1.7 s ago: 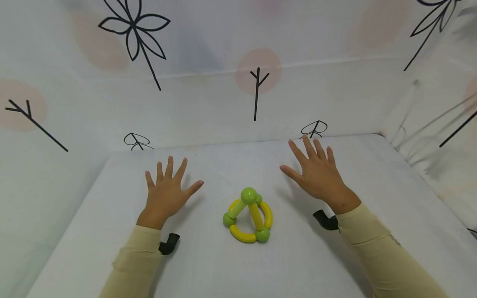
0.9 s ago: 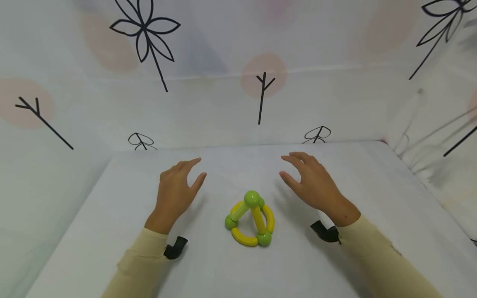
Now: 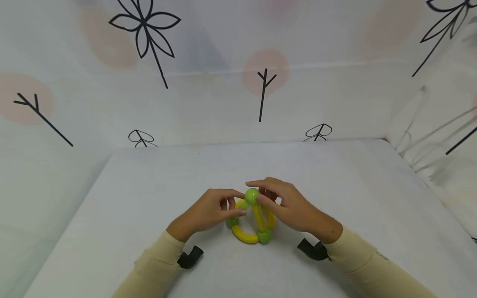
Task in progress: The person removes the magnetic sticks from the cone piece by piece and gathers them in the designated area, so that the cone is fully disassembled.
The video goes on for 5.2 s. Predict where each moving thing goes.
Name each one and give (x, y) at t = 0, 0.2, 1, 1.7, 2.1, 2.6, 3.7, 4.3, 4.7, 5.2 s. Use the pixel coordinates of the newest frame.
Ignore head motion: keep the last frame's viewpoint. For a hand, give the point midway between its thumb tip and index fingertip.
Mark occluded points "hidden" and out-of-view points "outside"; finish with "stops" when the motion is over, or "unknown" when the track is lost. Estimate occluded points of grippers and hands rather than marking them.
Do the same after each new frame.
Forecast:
green magnetic ball: (252, 196) (253, 196) (254, 196) (255, 197) (255, 198) (258, 193) (276, 184) (280, 188) (285, 192) (285, 192)
light green straight stick: (241, 208) (242, 207) (243, 205) (244, 204) (246, 204) (247, 204) (246, 206) (243, 208) (240, 209) (227, 212)
yellow straight stick: (259, 218) (259, 218) (259, 218) (259, 218) (259, 218) (259, 218) (259, 218) (259, 218) (259, 212) (280, 225)
left hand: (253, 208) (254, 209) (257, 204) (260, 204) (262, 206) (263, 206) (263, 205) (251, 211) (247, 211) (234, 216)
right hand: (258, 193) (256, 198) (256, 197) (258, 198) (259, 199) (262, 194) (281, 185) (277, 194) (272, 223) (284, 234)

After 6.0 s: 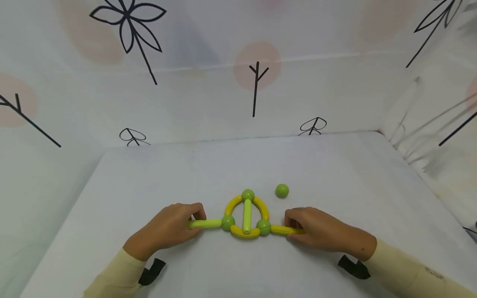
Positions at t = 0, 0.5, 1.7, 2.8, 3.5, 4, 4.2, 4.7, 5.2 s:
light green straight stick: (206, 224) (208, 226) (205, 235) stops
light green straight stick: (247, 217) (247, 217) (247, 219) (254, 201) (253, 193) (254, 191) (259, 181) (294, 160) (308, 166)
left hand: (209, 229) (209, 231) (247, 196) (252, 198) stops
right hand: (294, 236) (294, 236) (255, 219) (259, 208) (259, 197) (260, 194) (265, 185) (301, 161) (311, 162)

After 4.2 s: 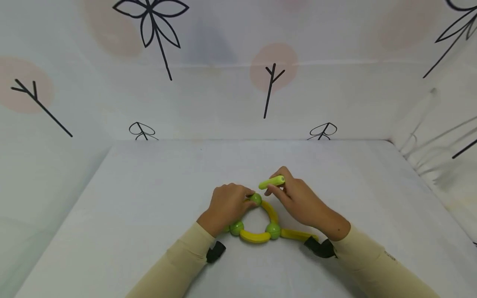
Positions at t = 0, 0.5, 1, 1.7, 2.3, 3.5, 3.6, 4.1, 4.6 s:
light green straight stick: (272, 182) (308, 163) (319, 171) (318, 176) stops
left hand: (263, 200) (264, 201) (264, 202) (264, 202) (264, 201) (289, 234) (289, 235) (289, 239) (289, 239)
right hand: (276, 187) (313, 165) (321, 167) (317, 171) (317, 178) (303, 244) stops

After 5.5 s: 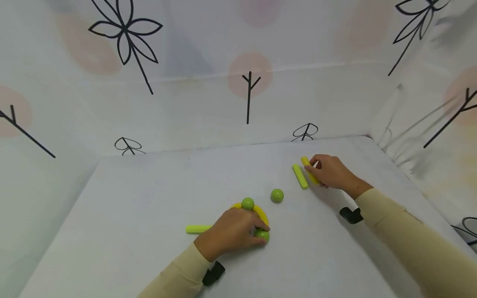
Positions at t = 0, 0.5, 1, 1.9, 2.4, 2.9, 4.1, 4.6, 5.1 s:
green magnetic ball: (262, 236) (262, 236) (262, 236) (261, 239) (235, 256) (212, 250) stops
green magnetic ball: (247, 204) (247, 204) (247, 204) (251, 206) (258, 226) (249, 250) (245, 251) stops
light green straight stick: (199, 229) (199, 229) (199, 229) (196, 225) (220, 203) (240, 199) (235, 202) (241, 204) (240, 203)
yellow curved stick: hidden hidden hidden (245, 242) (223, 242) (216, 224) (220, 219) stops
yellow curved stick: (262, 214) (262, 214) (262, 214) (265, 222) (256, 248) (230, 262) (226, 261) stops
yellow curved stick: (237, 205) (237, 205) (237, 205) (234, 210) (244, 215) (246, 225) (243, 228) stops
left hand: (275, 239) (275, 239) (274, 239) (246, 243) (233, 235) (228, 222) (237, 218) stops
right hand: (314, 169) (312, 170) (311, 167) (257, 211) (264, 230) (256, 252) (244, 205) (247, 209) (248, 208)

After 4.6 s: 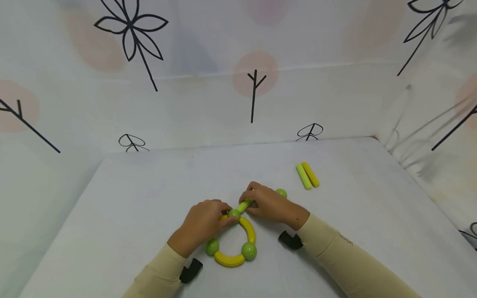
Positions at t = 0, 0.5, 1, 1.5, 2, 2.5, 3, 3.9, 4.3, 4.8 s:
light green straight stick: (245, 204) (245, 204) (256, 181) (321, 155) (317, 169) (315, 173) (310, 171) stops
right hand: (250, 209) (251, 208) (260, 185) (323, 154) (321, 164) (321, 165) (284, 179) (243, 221) stops

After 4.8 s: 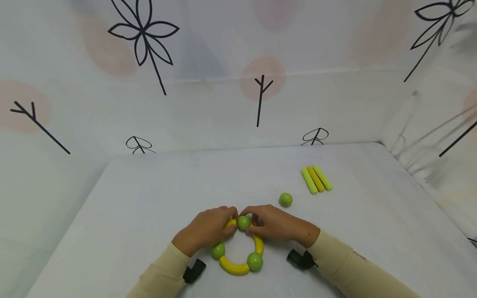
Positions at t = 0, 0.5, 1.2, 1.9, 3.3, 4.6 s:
green magnetic ball: (244, 223) (251, 218) (256, 215) (257, 218) (231, 202) (232, 202)
green magnetic ball: (218, 250) (217, 244) (212, 230) (212, 225) (218, 232) (218, 232)
green magnetic ball: (255, 262) (253, 256) (241, 249) (242, 255) stops
yellow curved stick: (230, 223) (227, 218) (214, 208) (215, 216) (215, 216) hidden
yellow curved stick: (233, 268) (231, 262) (221, 250) stops
yellow curved stick: (259, 243) (262, 240) (253, 236) (253, 241) (244, 197) (248, 195)
left hand: (242, 227) (239, 219) (227, 208) (223, 219) (240, 203) (241, 204)
right hand: (249, 227) (256, 222) (260, 219) (260, 223) (249, 203) (254, 200)

